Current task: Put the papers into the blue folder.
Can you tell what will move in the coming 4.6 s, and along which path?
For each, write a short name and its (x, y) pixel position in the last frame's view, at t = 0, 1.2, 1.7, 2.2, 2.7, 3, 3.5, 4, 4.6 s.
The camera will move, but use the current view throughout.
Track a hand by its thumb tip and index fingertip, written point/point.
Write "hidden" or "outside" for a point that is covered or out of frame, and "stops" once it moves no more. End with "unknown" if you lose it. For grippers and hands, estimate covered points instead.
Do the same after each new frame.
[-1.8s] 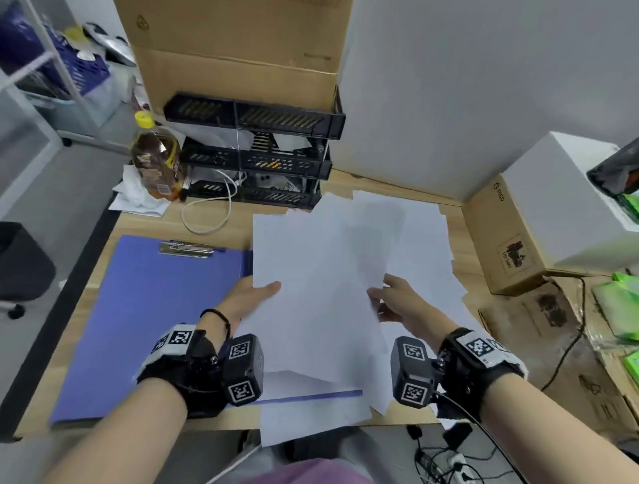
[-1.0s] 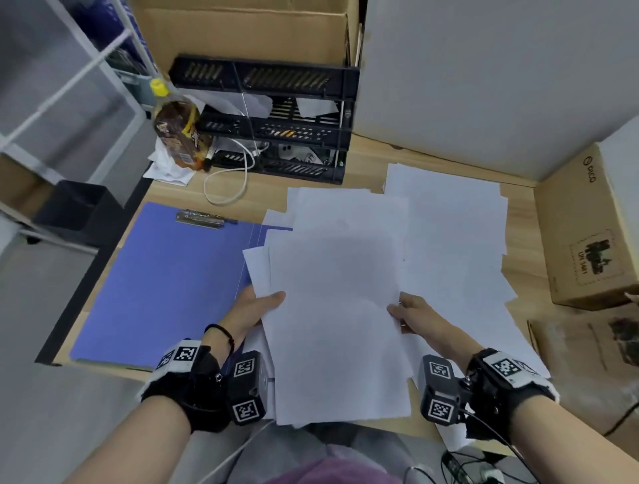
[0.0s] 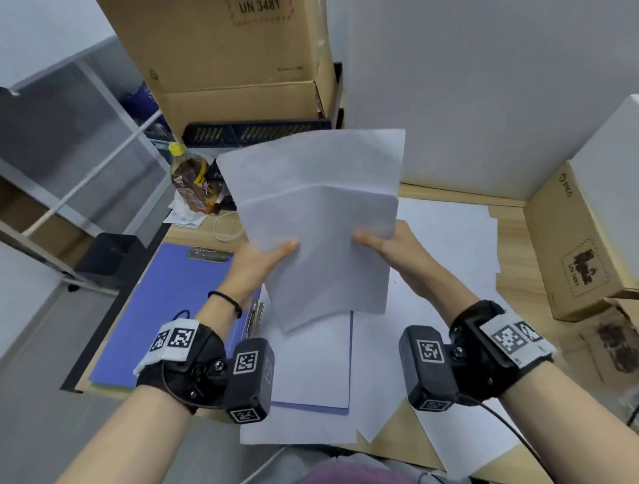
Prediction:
stack of white papers: (319, 228) (324, 272) (293, 327) (266, 344) (261, 324) stops
bunch of loose white sheets: (451, 245) (451, 245) (451, 245) (451, 245) (451, 245) (451, 245) (451, 245) (434, 243) (428, 251)
left hand: (296, 241)/(287, 222) (287, 273)/(290, 260) (249, 284)/(257, 274) (228, 317)/(232, 308) (256, 296)/(265, 295) (313, 279)/(321, 281) (368, 281)/(357, 286) (365, 282)/(357, 286) (365, 275)/(354, 289)
right hand: (353, 232)/(349, 221) (369, 275)/(358, 263) (342, 319)/(340, 308) (306, 342)/(308, 325) (347, 327)/(344, 324) (415, 319)/(411, 317) (464, 277)/(477, 272) (407, 249)/(421, 220) (419, 250)/(434, 217)

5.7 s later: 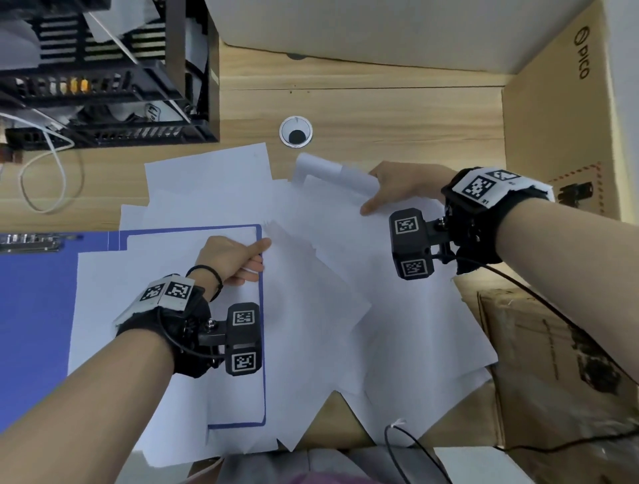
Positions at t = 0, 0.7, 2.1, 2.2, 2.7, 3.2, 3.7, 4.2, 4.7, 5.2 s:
stack of white papers: (120, 329) (120, 329) (120, 329) (120, 329) (120, 329) (120, 329) (122, 379) (148, 365) (166, 362) (170, 361)
bunch of loose white sheets: (359, 245) (342, 255) (48, 330) (62, 323) outside (80, 325) hidden hidden hidden hidden
left hand: (273, 239)/(261, 258) (262, 272)/(261, 264) (42, 316)/(63, 307) (57, 321)/(74, 317) (62, 346)/(66, 333) (80, 376)/(82, 371) (44, 362)/(58, 348) (81, 363)/(86, 341) (107, 369)/(108, 334) (99, 359)/(106, 339)
right hand: (359, 212)/(365, 201) (406, 158)/(432, 173) (97, 238)/(135, 245) (98, 237)/(124, 230) outside (126, 293)/(179, 258) (123, 344)/(127, 326) (179, 336)/(192, 338) (194, 354)/(208, 345) (207, 353)/(216, 346)

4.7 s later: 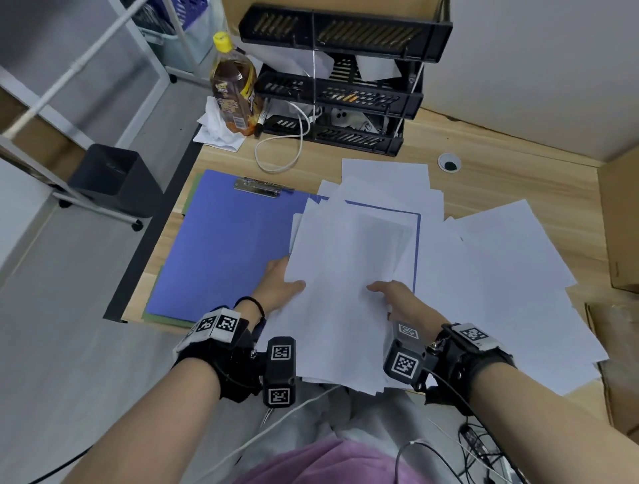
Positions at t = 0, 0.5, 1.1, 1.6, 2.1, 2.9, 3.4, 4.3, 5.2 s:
stack of white papers: (337, 294) (353, 290) (404, 214) (411, 219) (423, 201) (441, 211) (422, 224) (410, 287) (445, 135)
left hand: (306, 281)/(301, 261) (317, 266)/(320, 255) (348, 226)/(345, 199) (367, 219)/(356, 184) (375, 195)/(368, 163) (389, 210)/(385, 183) (384, 212)/(384, 202) (384, 223)/(394, 218) (343, 139)/(346, 119)
right hand: (370, 289)/(371, 290) (384, 288)/(384, 289) (418, 240)/(422, 217) (444, 220)/(452, 195) (451, 213)/(453, 191) (478, 227)/(477, 207) (449, 255)/(438, 248) (458, 254)/(476, 273) (477, 194)/(475, 176)

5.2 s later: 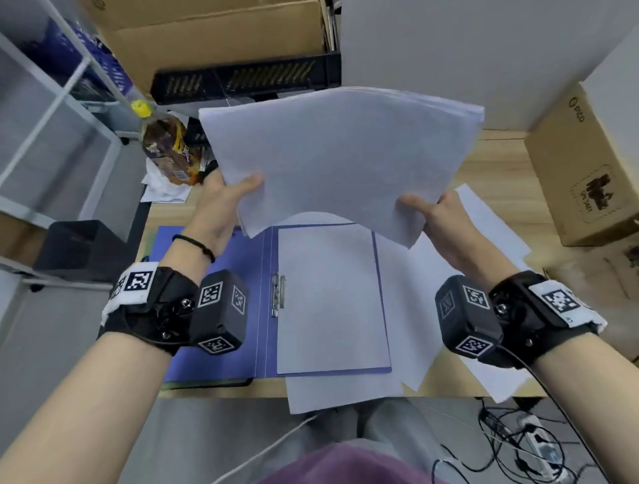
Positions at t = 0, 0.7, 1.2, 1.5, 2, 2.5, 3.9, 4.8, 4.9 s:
stack of white papers: (337, 160) (333, 184) (331, 235) (329, 238) (347, 204) (326, 262) (236, 316) (227, 315) (227, 311)
left hand: (263, 176)/(260, 158) (261, 203)/(251, 177) (264, 246)/(271, 221) (267, 247)/(272, 232) (252, 234)/(245, 253) (291, 285)/(288, 266) (178, 336)/(185, 324) (163, 336)/(172, 329) (163, 331)/(172, 322)
right hand: (400, 197)/(397, 181) (396, 197)/(395, 178) (392, 249)/(389, 227) (391, 244)/(386, 236) (406, 233)/(392, 229) (381, 290)/(369, 286) (271, 292)/(264, 291) (265, 293)/(262, 296) (263, 290)/(261, 290)

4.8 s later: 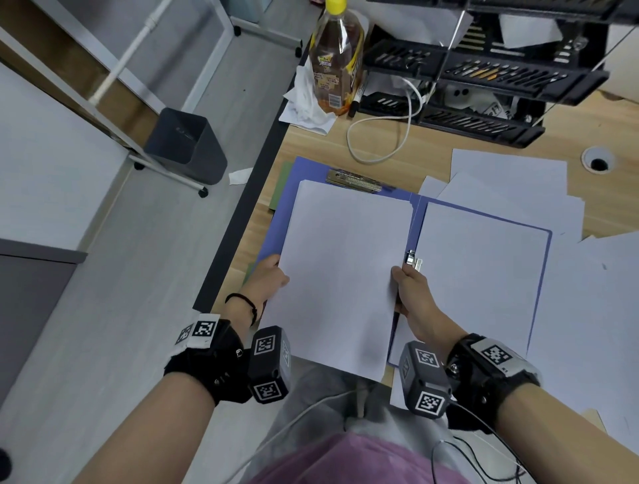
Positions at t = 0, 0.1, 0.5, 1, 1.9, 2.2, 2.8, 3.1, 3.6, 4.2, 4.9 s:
stack of white papers: (337, 274) (338, 270) (337, 263) (338, 258) (342, 259) (336, 255) stops
left hand: (283, 281)/(290, 275) (285, 276)/(292, 269) (286, 250)/(296, 228) (303, 230)/(293, 205) (320, 220)/(320, 199) (379, 244)/(390, 239) (381, 197)/(390, 185) (388, 196)/(396, 178) (360, 154)/(367, 169) (337, 162)/(343, 157) (326, 167)/(332, 158)
right hand: (393, 271)/(390, 274) (392, 267)/(390, 266) (397, 264)/(391, 244) (388, 248)/(394, 247) (430, 253)/(415, 244) (460, 287)/(446, 283) (441, 231)/(433, 249) (427, 214)/(421, 229) (426, 209)/(419, 230) (425, 210)/(421, 229) (425, 209)/(426, 225)

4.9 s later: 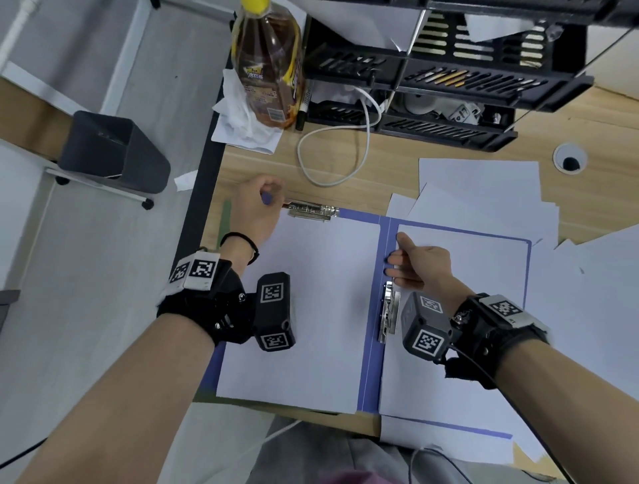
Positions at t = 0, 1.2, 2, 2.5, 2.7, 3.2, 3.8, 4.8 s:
blue folder: (375, 311) (416, 337) (463, 306) (471, 309) (505, 292) (637, 255) outside outside
stack of white papers: (303, 307) (393, 356) hidden hidden hidden hidden hidden hidden
left hand: (278, 196)/(284, 184) (383, 341)/(383, 307) (426, 334)/(425, 335) (459, 359)/(450, 334) (496, 340)/(488, 301) outside/(630, 252) outside (568, 240)/(581, 232)
right hand: (397, 234)/(400, 258) (458, 347)/(436, 326) (563, 384)/(554, 379) (547, 388)/(539, 385) (588, 389)/(583, 392) outside outside outside

